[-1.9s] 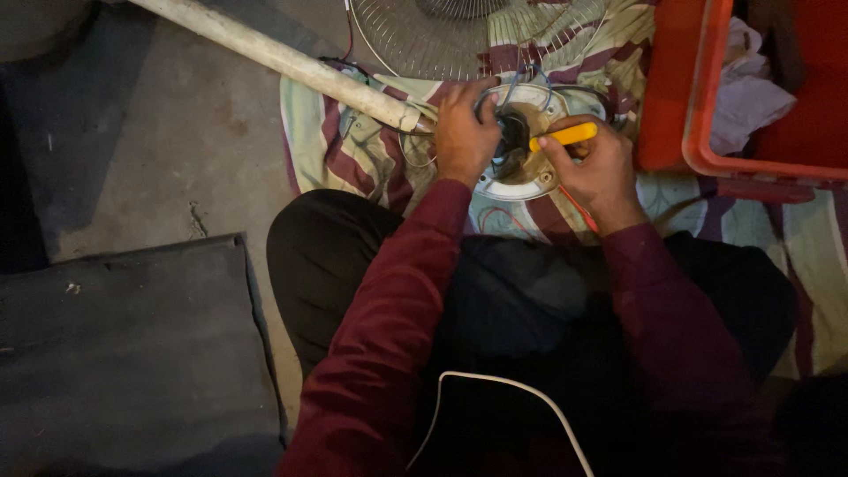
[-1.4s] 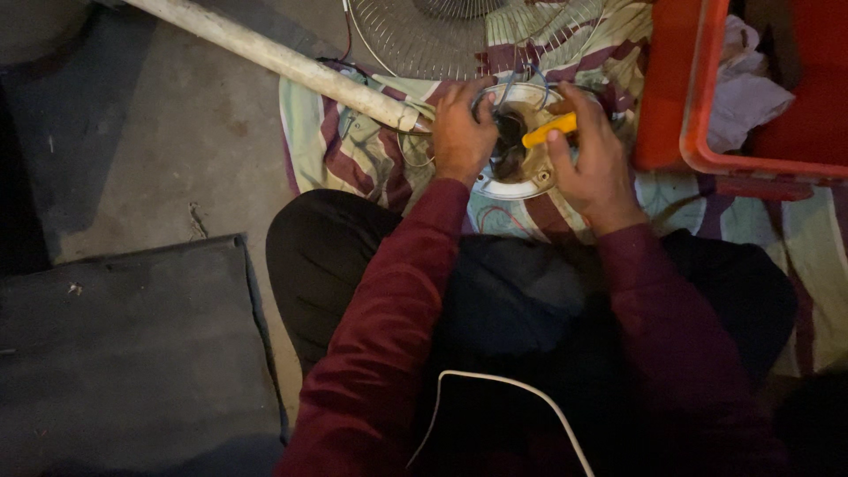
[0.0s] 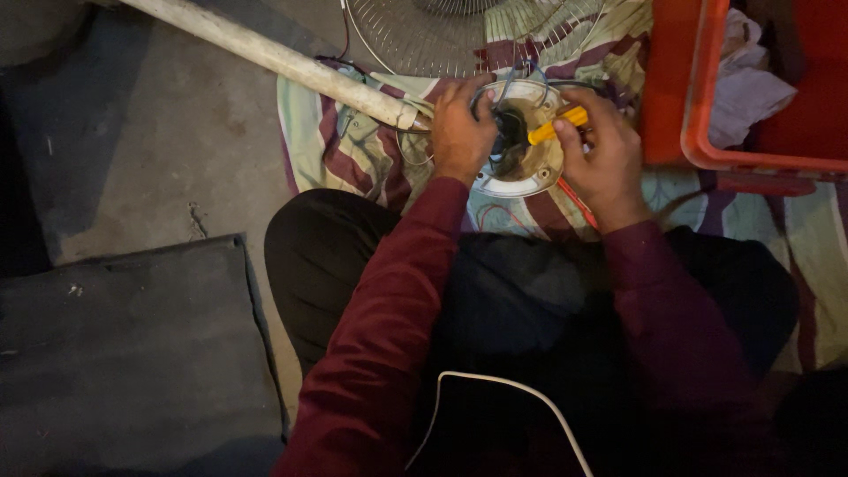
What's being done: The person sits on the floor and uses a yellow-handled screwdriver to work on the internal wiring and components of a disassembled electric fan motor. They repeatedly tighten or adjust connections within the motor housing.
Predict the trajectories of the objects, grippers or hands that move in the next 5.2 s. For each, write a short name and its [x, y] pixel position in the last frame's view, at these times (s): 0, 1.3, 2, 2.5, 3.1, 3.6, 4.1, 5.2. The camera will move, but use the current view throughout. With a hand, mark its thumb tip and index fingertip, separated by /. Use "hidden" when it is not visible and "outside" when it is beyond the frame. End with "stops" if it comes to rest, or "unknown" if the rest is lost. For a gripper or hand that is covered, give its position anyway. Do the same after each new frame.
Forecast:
right hand: [561, 120]/[571, 92] [555, 125]/[550, 91] [553, 118]/[572, 105] [559, 116]/[572, 108] [552, 113]/[579, 102] [554, 110]/[582, 104] [556, 113]/[579, 100] [564, 104]/[574, 81]

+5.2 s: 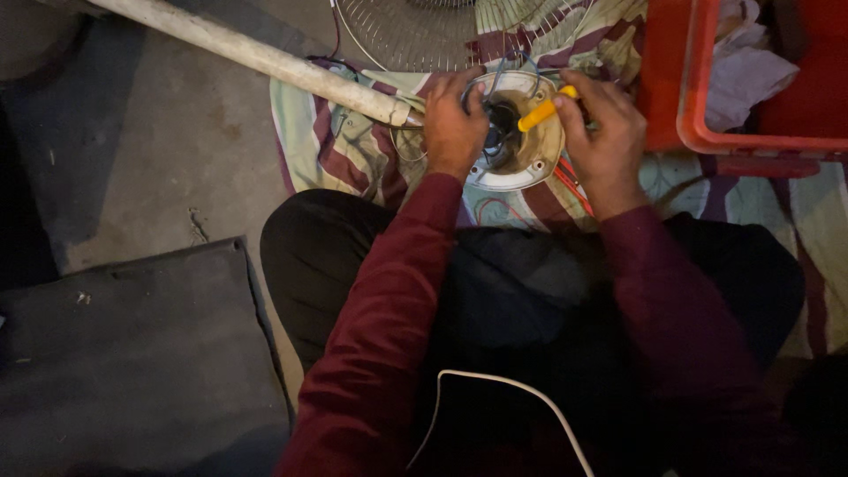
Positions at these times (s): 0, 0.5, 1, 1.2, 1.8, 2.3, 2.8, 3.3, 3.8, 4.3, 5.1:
right hand: [558, 96]/[569, 72] [552, 102]/[560, 73] [555, 103]/[557, 86] [552, 98]/[560, 75] [551, 103]/[555, 79] [560, 112]/[556, 86] [547, 104]/[556, 91] [559, 101]/[571, 86] [552, 108]/[560, 92] [544, 111]/[554, 91] [530, 108]/[564, 111]

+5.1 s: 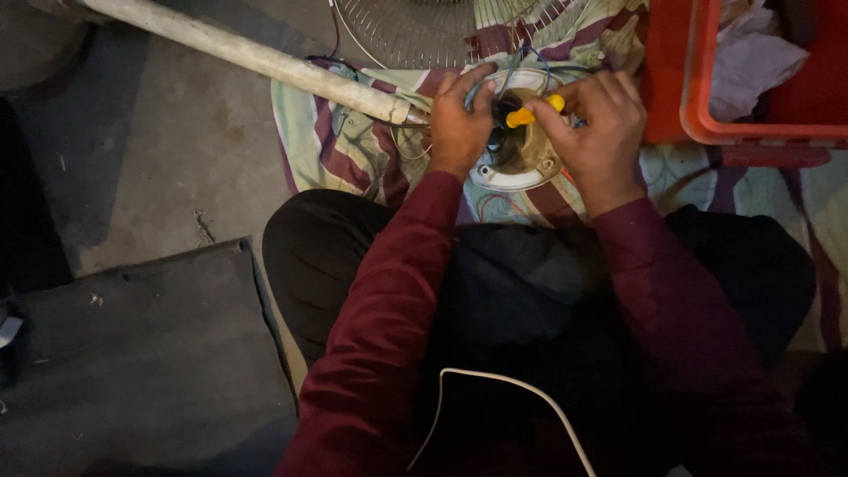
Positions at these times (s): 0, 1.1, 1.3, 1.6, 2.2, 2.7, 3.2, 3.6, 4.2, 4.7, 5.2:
yellow-handled screwdriver: [533, 111] [536, 110] [536, 103] [542, 102] [541, 112] [661, 94] [579, 125] [549, 154] [573, 133] [602, 110] hidden
white fan motor housing: [514, 130] [514, 131] [514, 131] [514, 130] [515, 131] [506, 117] [491, 98] [491, 94] [496, 106] [500, 112] [507, 121]
left hand: [490, 84]/[490, 65] [494, 85]/[493, 67] [493, 87]/[491, 69] [493, 87]/[492, 68] [495, 87]/[494, 68] [458, 75]/[462, 66] [431, 73]/[430, 62] [429, 71]/[425, 59] [444, 71]/[443, 60] [456, 73]/[456, 61] [475, 75]/[479, 62]
right hand: [532, 101]/[567, 103] [537, 97]/[566, 88] [554, 93]/[559, 68] [549, 101]/[561, 65] [525, 113]/[563, 97] [727, 43]/[711, 52] [554, 112]/[566, 103] [539, 171]/[546, 160] [537, 170]/[544, 163] [584, 91]/[580, 81] [502, 142]/[507, 132]

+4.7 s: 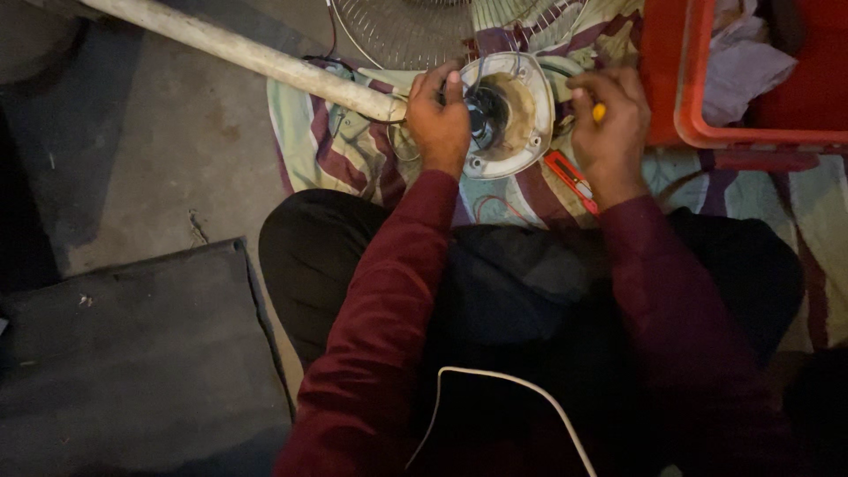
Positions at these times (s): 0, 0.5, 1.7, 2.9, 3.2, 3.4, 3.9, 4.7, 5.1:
yellow-handled screwdriver: [599, 113] hidden [582, 169] [561, 160] [557, 156] [563, 160] [587, 100] [522, 138] [528, 119]
left hand: [455, 77]/[455, 64] [474, 79]/[478, 66] [485, 77]/[484, 61] [484, 76]/[484, 61] [481, 75]/[481, 62] [479, 74]/[478, 63] [472, 76]/[472, 64] [464, 80]/[464, 72] [462, 77]/[465, 68]
right hand: [581, 95]/[577, 85] [500, 145]/[505, 135] [487, 137]/[488, 124] [491, 133]/[495, 129] [492, 135]/[496, 133] [495, 129]/[498, 127] [617, 32]/[606, 28] [519, 149]/[510, 116] [523, 125]/[525, 103]

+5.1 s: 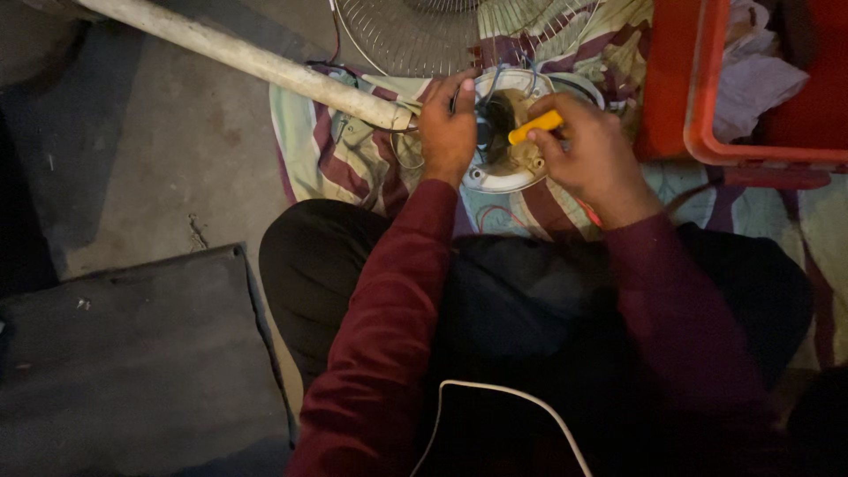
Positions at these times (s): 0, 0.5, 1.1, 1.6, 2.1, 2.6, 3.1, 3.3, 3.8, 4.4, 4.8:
yellow-handled screwdriver: [534, 127] [533, 123] [531, 122] [531, 122] [530, 121] [533, 118] [518, 119] [519, 115] [519, 126] [533, 124] [531, 125]
right hand: [529, 133]/[531, 111] [530, 129]/[536, 108] [531, 124]/[539, 102] [531, 124]/[539, 103] [523, 121]/[546, 94] [539, 115]/[549, 87] [519, 122]/[534, 91] [523, 119]/[534, 86] [538, 113]/[536, 102] [555, 110]/[553, 95] [542, 104]/[547, 100]

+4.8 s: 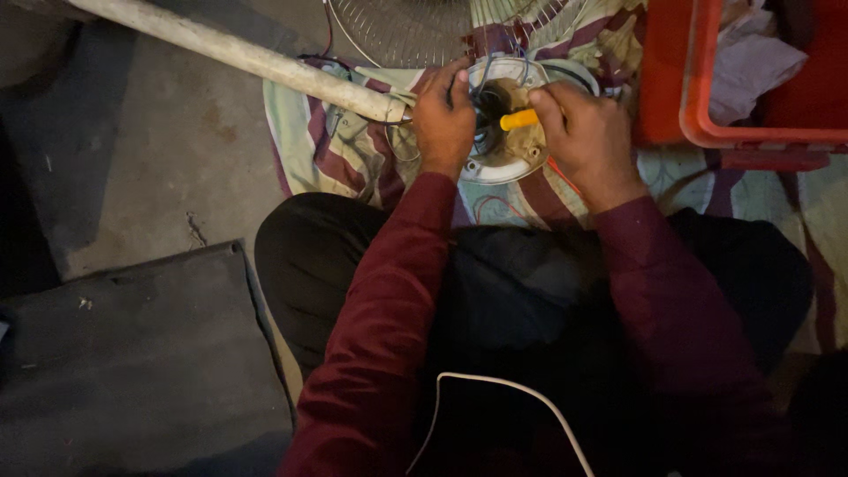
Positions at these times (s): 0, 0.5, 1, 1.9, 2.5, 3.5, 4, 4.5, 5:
right hand: [536, 96]/[541, 91] [529, 101]/[541, 97] [530, 98]/[541, 88] [526, 100]/[545, 79] [525, 105]/[550, 104] [521, 109]/[526, 94] [517, 108]/[534, 99] [518, 118]/[528, 91] [517, 119]/[536, 105]

